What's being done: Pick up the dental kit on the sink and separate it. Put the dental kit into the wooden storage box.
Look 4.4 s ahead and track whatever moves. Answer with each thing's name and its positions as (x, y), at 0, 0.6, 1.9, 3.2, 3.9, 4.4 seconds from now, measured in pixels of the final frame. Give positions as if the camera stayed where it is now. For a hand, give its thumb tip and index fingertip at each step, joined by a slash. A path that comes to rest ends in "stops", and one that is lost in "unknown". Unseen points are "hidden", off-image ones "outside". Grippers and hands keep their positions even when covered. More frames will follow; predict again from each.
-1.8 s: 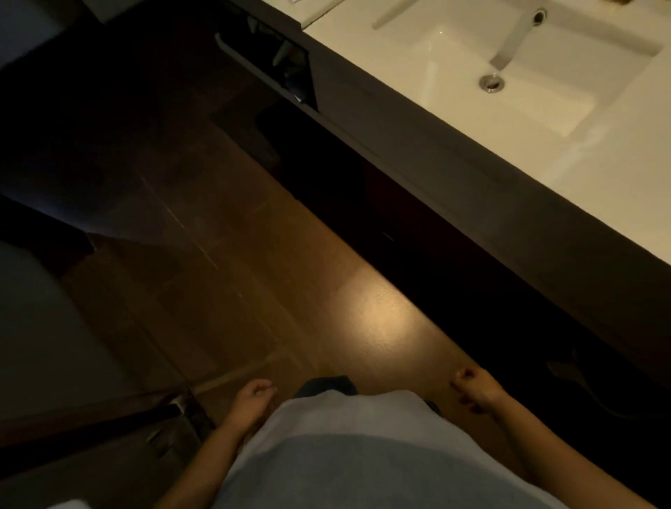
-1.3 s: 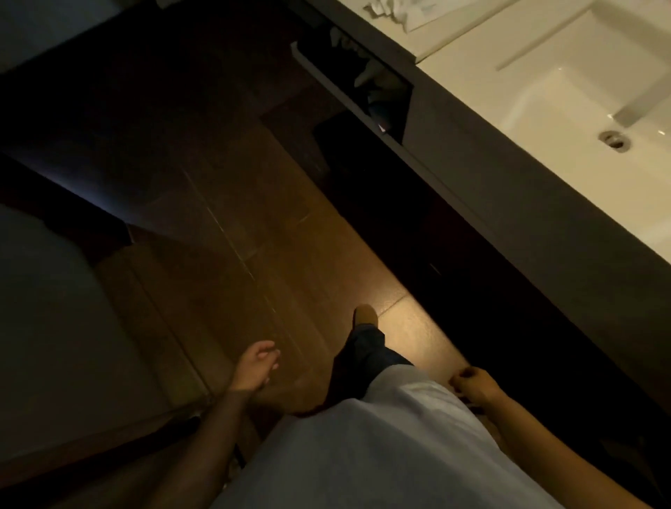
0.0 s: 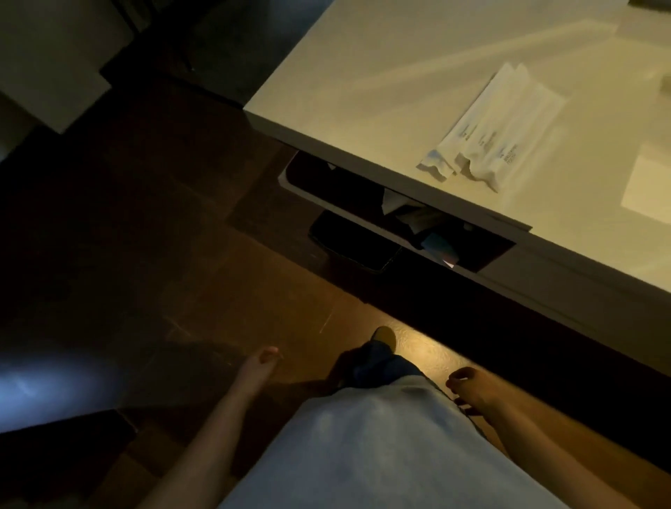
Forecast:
white dental kit packet: (526, 140) (526, 140) (487, 137) (525, 208) outside outside
white dental kit packet: (479, 118) (479, 118) (477, 119) (504, 195) (614, 417) (657, 479)
white dental kit packet: (461, 126) (461, 126) (463, 124) (486, 191) (598, 403) hidden
left hand: (277, 357)/(278, 354) (326, 295)/(321, 293) (498, 118)/(472, 120) (497, 189)/(511, 183) (592, 401)/(615, 410) (647, 478)/(659, 482)
right hand: (448, 381)/(449, 380) (445, 282)/(444, 279) (510, 120)/(501, 127) (529, 201)/(532, 199) outside outside

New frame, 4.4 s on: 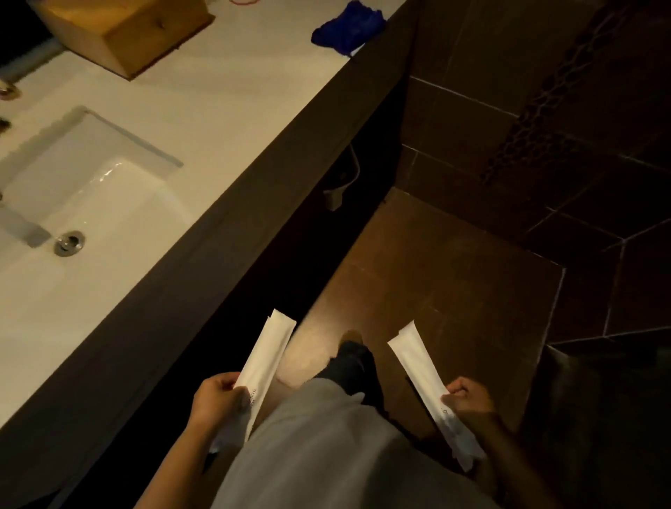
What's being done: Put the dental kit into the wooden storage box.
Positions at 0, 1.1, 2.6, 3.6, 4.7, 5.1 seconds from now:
white dental kit packet: (433, 397) (454, 177) (281, 33) (274, 23) (282, 22) (282, 22)
white dental kit packet: (259, 376) (381, 277) (265, 34) (260, 17) hidden hidden
white dental kit packet: hidden hidden (277, 57) (271, 39) hidden hidden
left hand: (245, 400)/(255, 383) (392, 286)/(391, 283) (268, 31)/(272, 29) (271, 10)/(254, 5) outside outside
right hand: (443, 403)/(447, 399) (463, 168)/(464, 159) (282, 13)/(282, 12) (269, 4)/(264, 11) (161, 27)/(162, 34) (173, 35)/(171, 38)

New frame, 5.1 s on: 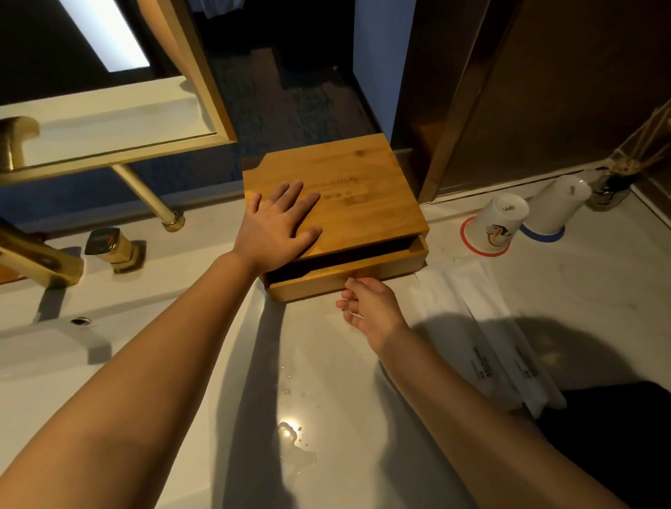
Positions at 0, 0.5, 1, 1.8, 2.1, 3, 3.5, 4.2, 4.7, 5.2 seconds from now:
white dental kit packet: (508, 334) (508, 334) (508, 334) (508, 334) (508, 334) (511, 324) (500, 265) (350, 286) (345, 273) (342, 271)
wooden storage box drawer: (347, 269) (358, 301) (358, 321) stops
right hand: (348, 280)/(342, 284) (367, 348)/(361, 352) (376, 388)/(372, 398) (381, 382)/(378, 387) (443, 360)/(441, 365) (516, 330)/(522, 333) (507, 283)/(508, 277) (368, 298)/(363, 292) (350, 314)/(342, 279) (355, 294)/(350, 272)

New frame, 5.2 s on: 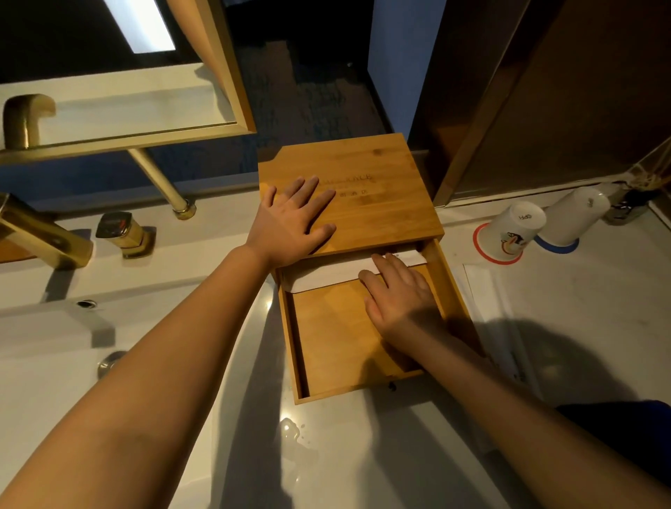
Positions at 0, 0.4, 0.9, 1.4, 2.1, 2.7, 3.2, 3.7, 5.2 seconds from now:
white dental kit packet: (497, 327) (497, 327) (497, 327) (501, 340) (491, 345) (386, 282) (364, 310) (368, 315) (363, 294)
right hand: (366, 294)/(361, 271) (379, 301)/(367, 276) (475, 371)/(486, 349) (493, 347)/(503, 348) (485, 342)/(496, 328) (442, 278)/(431, 283) (390, 324)/(374, 306) (361, 362)/(348, 322) (517, 354)/(510, 327)

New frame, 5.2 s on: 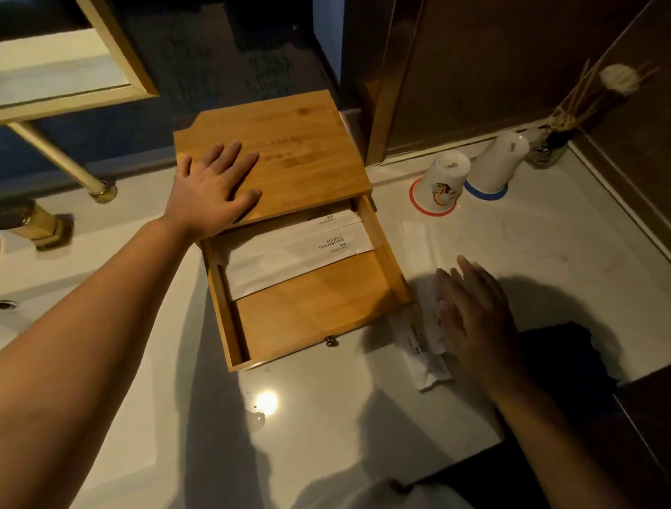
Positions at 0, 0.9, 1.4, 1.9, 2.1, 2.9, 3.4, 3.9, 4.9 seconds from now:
white dental kit packet: (427, 289) (437, 283) (464, 251) (312, 288) stops
white dental kit packet: (413, 338) (413, 338) (413, 338) (413, 338) (413, 338) (413, 338) (413, 338) (413, 338) (462, 293)
right hand: (440, 296)/(438, 273) (440, 286)/(443, 283) (483, 242)/(484, 253) (324, 286)/(322, 289) (332, 297)/(317, 293) (283, 330)/(279, 301) (367, 308)/(364, 286) (394, 372)/(417, 342) (482, 297)/(469, 305)

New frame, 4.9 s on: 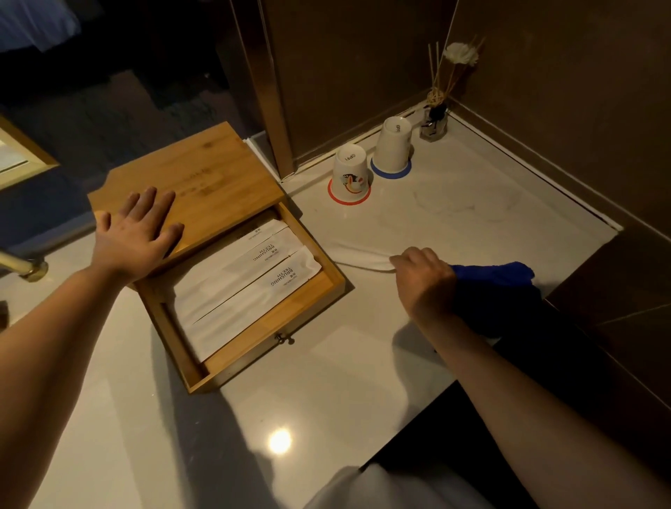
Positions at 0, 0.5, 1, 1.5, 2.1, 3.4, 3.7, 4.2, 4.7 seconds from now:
white dental kit packet: (388, 261) (283, 252) (245, 307) (242, 321) (240, 323) (226, 319) stops
wooden storage box drawer: (242, 296) (242, 296) (242, 296) (242, 296) (242, 296) (242, 296) (242, 296) (237, 284) (228, 261)
right hand: (406, 259)/(399, 270) (319, 249)/(324, 243) (289, 297)/(285, 298) (213, 366)/(229, 354) (260, 288)/(257, 270) (279, 355)/(286, 344) (278, 338)/(276, 341) (259, 337)/(258, 337) (234, 285)/(230, 284)

